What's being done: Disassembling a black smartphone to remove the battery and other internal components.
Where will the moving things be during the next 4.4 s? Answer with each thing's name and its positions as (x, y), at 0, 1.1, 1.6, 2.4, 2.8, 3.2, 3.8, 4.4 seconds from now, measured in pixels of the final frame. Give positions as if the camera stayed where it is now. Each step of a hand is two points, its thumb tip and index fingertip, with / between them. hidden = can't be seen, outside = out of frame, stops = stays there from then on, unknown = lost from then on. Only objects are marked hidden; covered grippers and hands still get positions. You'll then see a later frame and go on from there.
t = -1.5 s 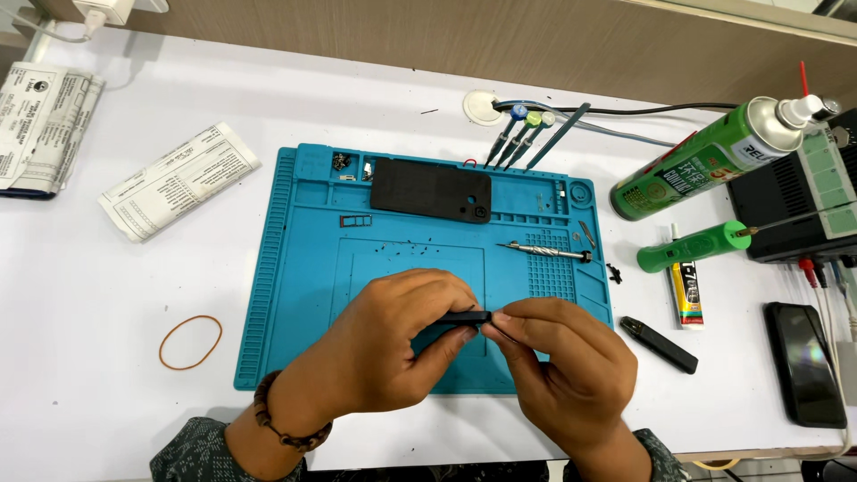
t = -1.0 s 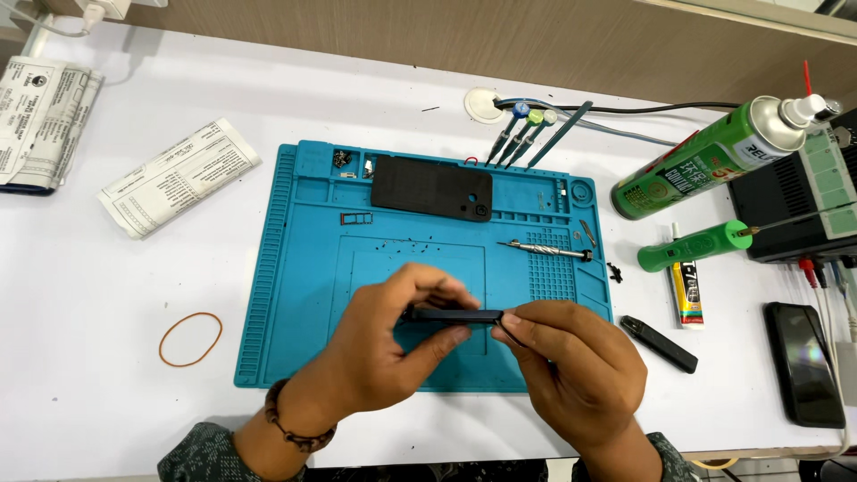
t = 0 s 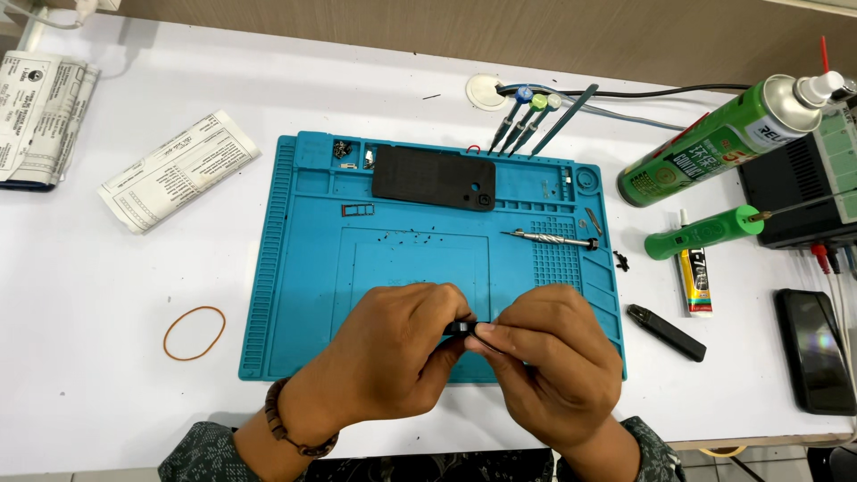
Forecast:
black smartphone body with battery: (461, 328) (489, 323) (510, 326) (454, 288) (438, 287) (452, 260) (437, 267) (449, 278)
black phone midframe: (461, 324) (489, 319) (510, 322) (445, 282) (410, 273) (433, 248) (405, 262) (440, 274)
left hand: (465, 336)/(457, 330) (477, 327)/(472, 327) (493, 333)/(483, 335) (442, 309)/(434, 298) (433, 286)/(413, 284) (438, 277)/(446, 189) (427, 283)/(425, 226) (442, 274)/(422, 193)
right hand: (470, 339)/(482, 333) (510, 329)/(521, 329) (526, 333)/(536, 327) (517, 318)/(525, 294) (499, 308)/(501, 261) (437, 303)/(469, 219) (433, 311)/(455, 231) (446, 300)/(446, 234)

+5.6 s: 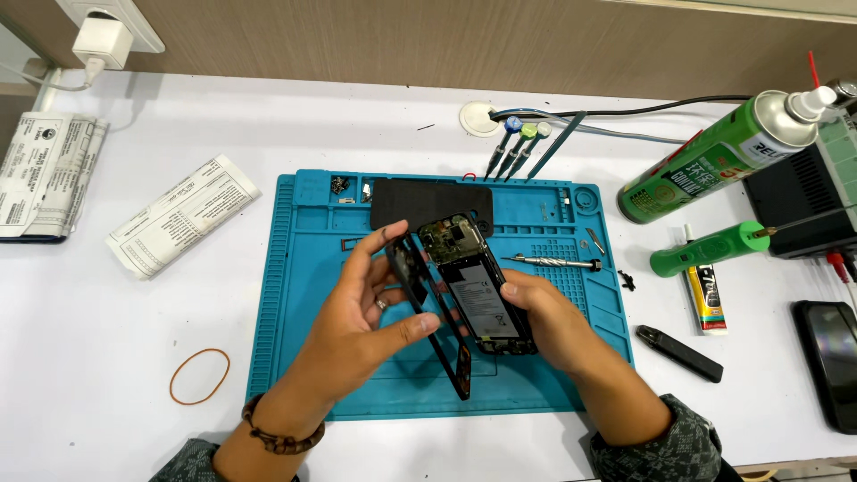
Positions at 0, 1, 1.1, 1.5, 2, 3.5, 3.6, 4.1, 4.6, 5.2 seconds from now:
black smartphone body with battery: (475, 285) (443, 329) (443, 330) (438, 327) (430, 327) (398, 323) (399, 323) (427, 331) (442, 328) (442, 328)
black phone midframe: (431, 315) (417, 406) (416, 406) (417, 400) (413, 398) (416, 399) (417, 400) (413, 402) (410, 393) (437, 207)
left hand: (433, 317)/(407, 225) (407, 448)/(361, 362) (409, 443)/(363, 364) (412, 441)/(359, 366) (414, 442)/(361, 368) (418, 445)/(359, 377) (418, 445)/(359, 377) (412, 448)/(355, 384) (410, 447)/(343, 392) (387, 401)/(348, 347)
right hand: (500, 286)/(459, 292) (453, 312)/(431, 308) (450, 314)/(432, 304) (442, 318)/(429, 294) (434, 320)/(429, 300) (415, 342)/(410, 344) (416, 344)/(411, 344) (430, 349)/(426, 342) (443, 446)/(434, 342) (469, 243)/(473, 177)

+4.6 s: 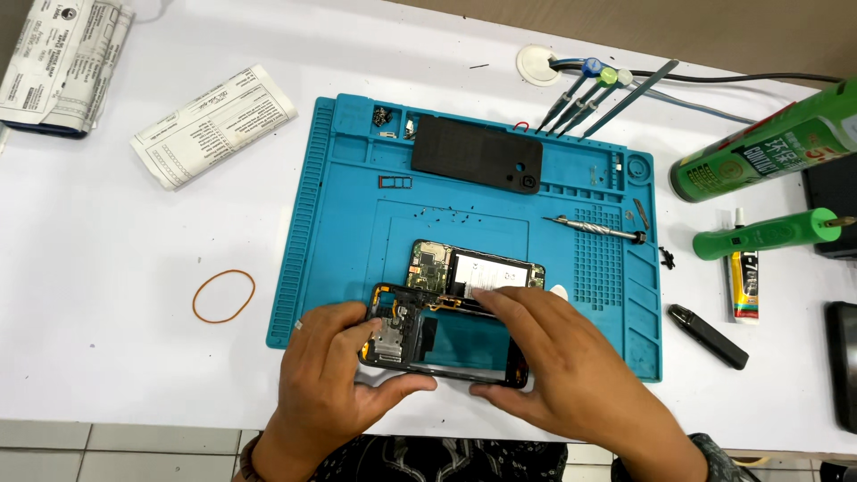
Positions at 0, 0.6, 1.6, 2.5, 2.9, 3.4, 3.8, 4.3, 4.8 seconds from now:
black phone midframe: (446, 337) (490, 151) (474, 153) stops
small triangular pry pick: (558, 292) (558, 292) (558, 292) hidden hidden (553, 296) (562, 297) (552, 279) (550, 275)
left hand: (436, 391)/(375, 328) (415, 344)/(384, 284) (415, 340)/(395, 285) (450, 319)/(468, 248) (449, 320)/(468, 250) (453, 325)/(470, 252) (442, 320)/(449, 233) (453, 313)/(470, 251) (452, 324)/(468, 253)
right hand: (470, 394)/(475, 290) (516, 196)/(532, 124) (495, 198)/(509, 134) (522, 328)/(526, 261) (521, 327)/(530, 258) (560, 304)/(565, 291) (562, 306)/(576, 298) (560, 286)/(557, 280) (560, 279)/(555, 270)

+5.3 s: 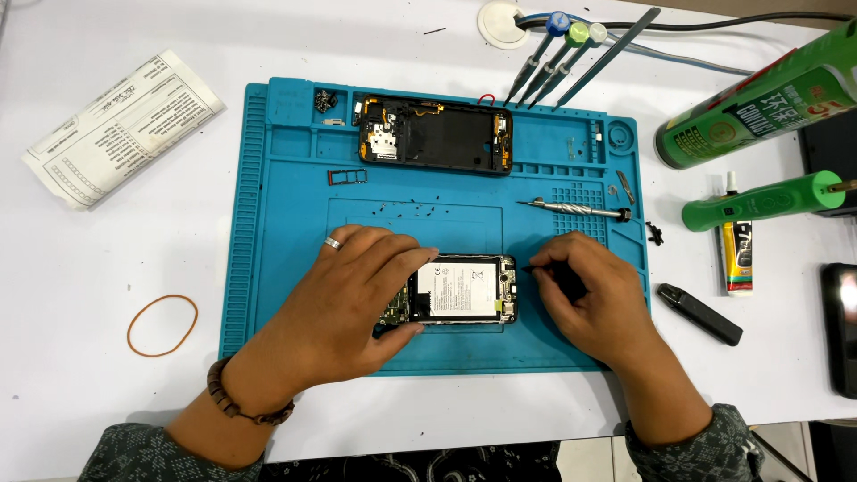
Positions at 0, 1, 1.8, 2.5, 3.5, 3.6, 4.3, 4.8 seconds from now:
small triangular pry pick: (528, 268) (492, 306) hidden hidden hidden hidden (456, 325) (450, 331)
left hand: (421, 329)/(432, 255) (426, 328)/(435, 255) (426, 328)/(436, 254) (403, 305)/(395, 290) (415, 306)/(401, 290) (416, 305)/(399, 289) (431, 330)/(436, 262) (431, 328)/(430, 263)
right hand: (541, 271)/(536, 267) (513, 298)/(497, 295) (463, 324)/(463, 322) (464, 325)/(464, 324) (465, 324)/(464, 324) (466, 323)/(464, 325) (464, 325)/(466, 327) (466, 349)/(463, 343)

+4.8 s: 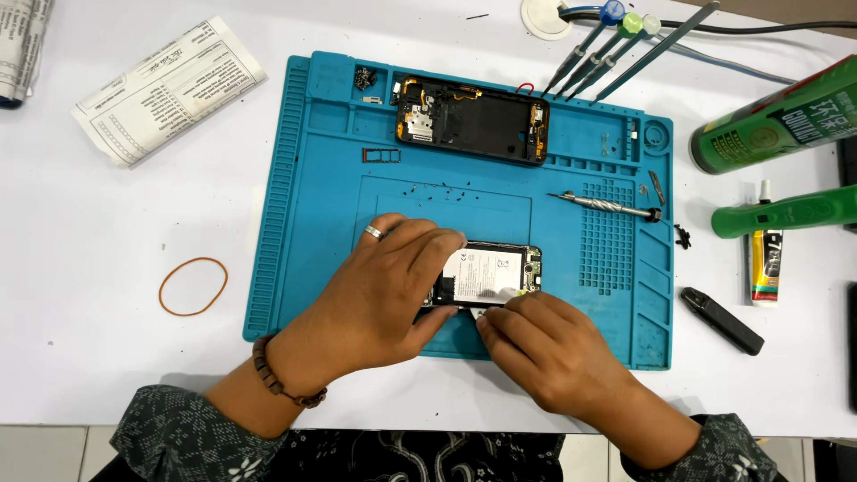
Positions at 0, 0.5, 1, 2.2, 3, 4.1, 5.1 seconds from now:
small triangular pry pick: (477, 315) (474, 313) (469, 316) (476, 330) (485, 245) stops
left hand: (454, 312)/(460, 247) (451, 312)/(460, 249) (452, 314)/(460, 250) (455, 316)/(467, 250) (452, 314)/(460, 245) (451, 314)/(457, 287) (454, 316)/(461, 287)
right hand: (490, 334)/(487, 328) (482, 340)/(480, 325) (480, 334)/(479, 317) (484, 347)/(492, 324) (494, 245)/(488, 241) (490, 233)/(490, 237) (487, 233)/(485, 236)

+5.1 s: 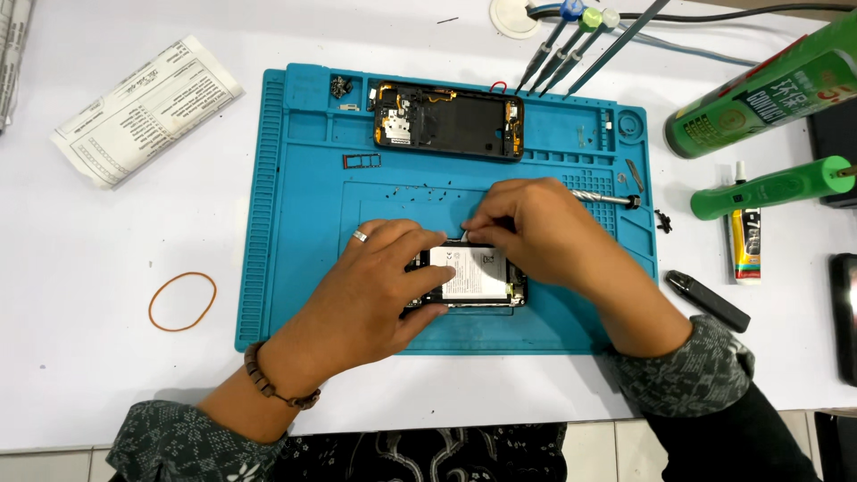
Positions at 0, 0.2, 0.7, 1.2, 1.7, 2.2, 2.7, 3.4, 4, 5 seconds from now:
small triangular pry pick: (465, 236) (463, 235) (464, 238) (468, 240) (469, 239) (466, 238) (475, 239) (487, 240) (483, 240) (483, 285)
right hand: (467, 227)/(465, 231) (468, 234)/(469, 241) (469, 237)/(476, 238) (468, 243)/(483, 238) (464, 243)/(483, 233) (461, 247)/(481, 240) (498, 235)/(521, 239) (483, 241)/(501, 241) (492, 248)/(509, 245) (502, 301)/(498, 314)

